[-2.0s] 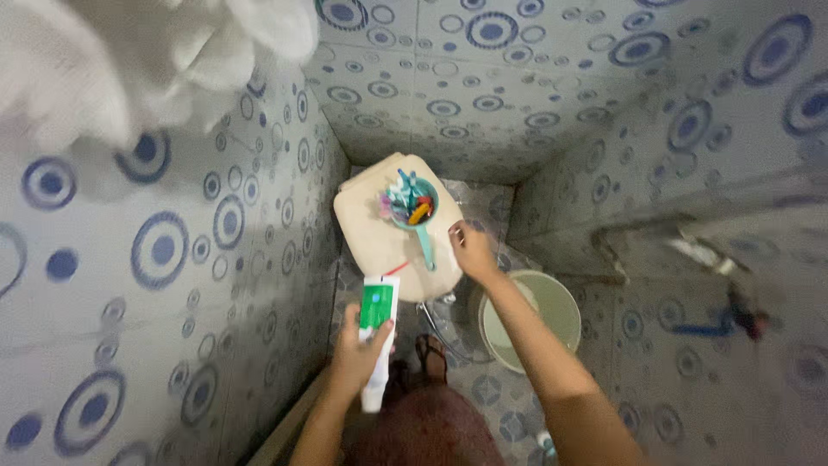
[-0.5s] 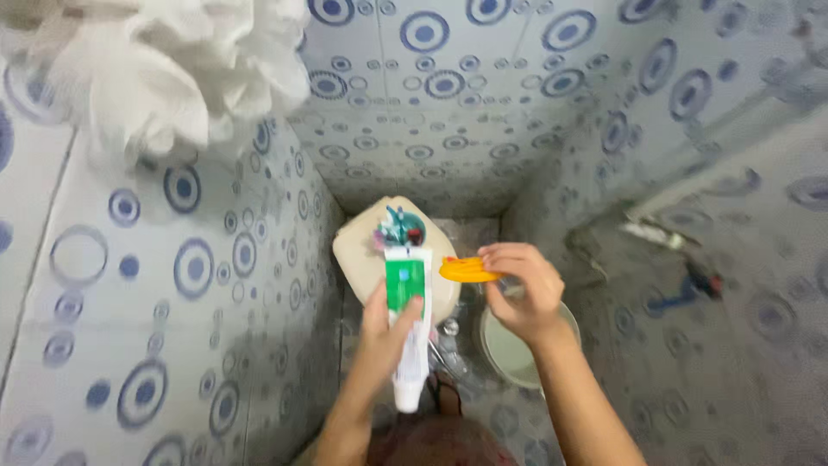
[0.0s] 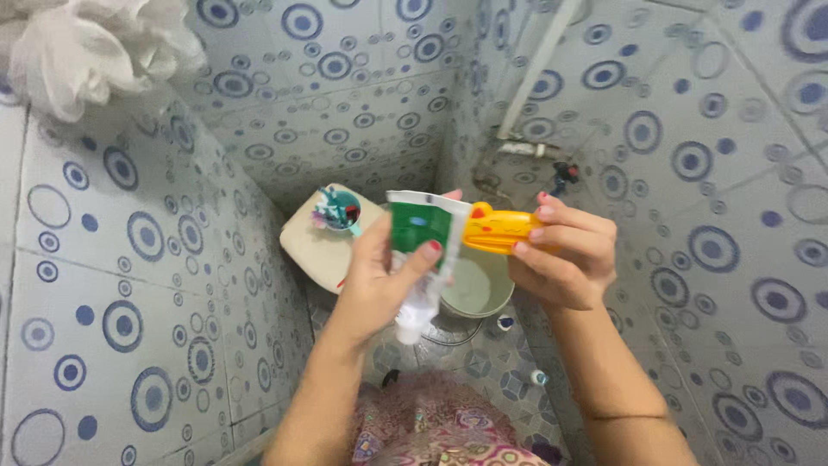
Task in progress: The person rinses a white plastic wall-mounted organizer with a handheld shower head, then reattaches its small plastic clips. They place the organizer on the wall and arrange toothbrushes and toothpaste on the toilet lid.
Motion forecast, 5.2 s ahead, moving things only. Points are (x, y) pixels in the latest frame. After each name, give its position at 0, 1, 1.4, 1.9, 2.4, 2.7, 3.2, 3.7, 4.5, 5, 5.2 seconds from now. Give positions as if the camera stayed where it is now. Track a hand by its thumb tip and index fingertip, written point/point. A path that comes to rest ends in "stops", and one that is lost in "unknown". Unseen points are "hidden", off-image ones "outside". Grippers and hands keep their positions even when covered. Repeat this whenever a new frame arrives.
green and white toothpaste tube: (422, 263) (676, 241) (654, 272) (640, 277) (626, 274) (591, 277) (577, 338) (595, 323) (589, 333) stops
orange plastic tube squeezer: (502, 229) (538, 186) (535, 213) (533, 227) (525, 224) (528, 226) (583, 260) (541, 223) (563, 234) (552, 254) (536, 256)
left hand: (435, 246)/(438, 218) (520, 204)/(532, 180) (518, 254)/(507, 189) (522, 273)/(511, 210) (525, 278)/(509, 215) (522, 268)/(516, 224) (542, 292)/(557, 261) (500, 261)/(494, 245) (532, 284)/(522, 279) (523, 297)/(518, 286) (529, 292)/(523, 265)
right hand: (512, 217)/(514, 244) (635, 280)/(623, 238) (663, 321)/(632, 254) (631, 329)/(608, 264) (609, 324)/(588, 250) (585, 317)/(598, 243) (575, 273)/(551, 284) (595, 277)/(594, 285) (571, 277)/(566, 279) (553, 278)/(546, 274) (549, 284)/(587, 265)

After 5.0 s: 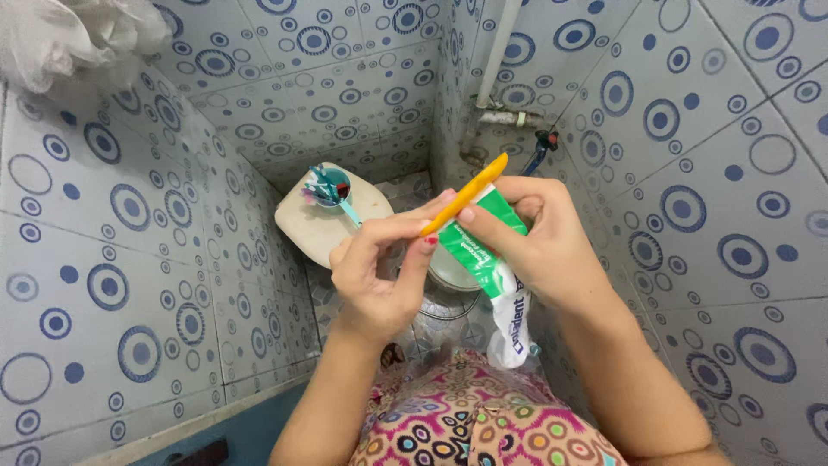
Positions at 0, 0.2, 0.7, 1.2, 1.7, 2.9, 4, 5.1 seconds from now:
green and white toothpaste tube: (499, 272) (495, 267) (468, 253) hidden hidden (505, 301) (472, 274) (433, 184)
orange plastic tube squeezer: (464, 195) (452, 199) (462, 200) (499, 287) (501, 328) (486, 269) (455, 259) (435, 209)
left hand: (434, 235)/(425, 224) (441, 231)/(432, 204) (448, 220)/(443, 179) (524, 308)/(533, 232) (528, 344)/(518, 282) (474, 248)/(457, 258) (451, 232)/(456, 265) (415, 189)/(425, 155)
right hand: (466, 218)/(464, 217) (459, 223)/(495, 202) (483, 241)/(478, 214) (507, 301)/(505, 271) (499, 346)/(506, 311) (483, 274)/(468, 252) (458, 254)/(447, 246) (434, 181)/(420, 171)

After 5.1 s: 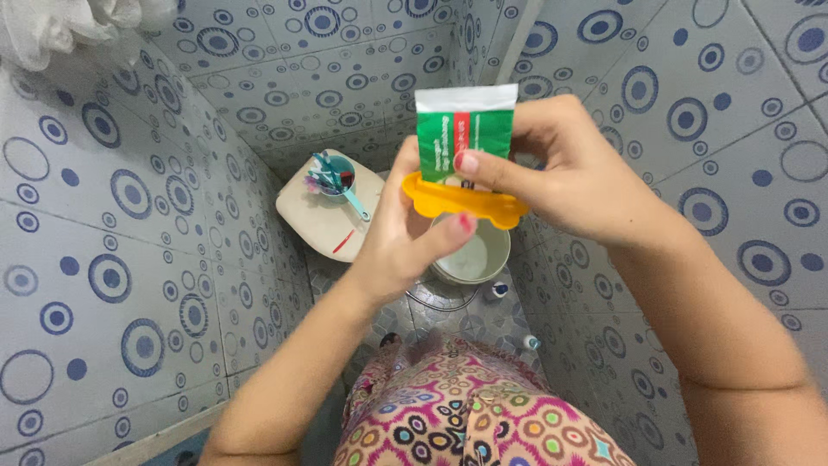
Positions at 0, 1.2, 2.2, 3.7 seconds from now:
green and white toothpaste tube: (463, 175) (480, 202) (465, 179) (438, 162)
orange plastic tube squeezer: (464, 202) (470, 229) (452, 232) (417, 199)
left hand: (446, 179)/(455, 143) (480, 219)/(479, 211) (451, 215)/(460, 212) (379, 211)/(410, 185)
right hand: (465, 172)/(448, 160) (488, 59)/(504, 127) (476, 53)/(487, 98) (465, 99)/(456, 109)

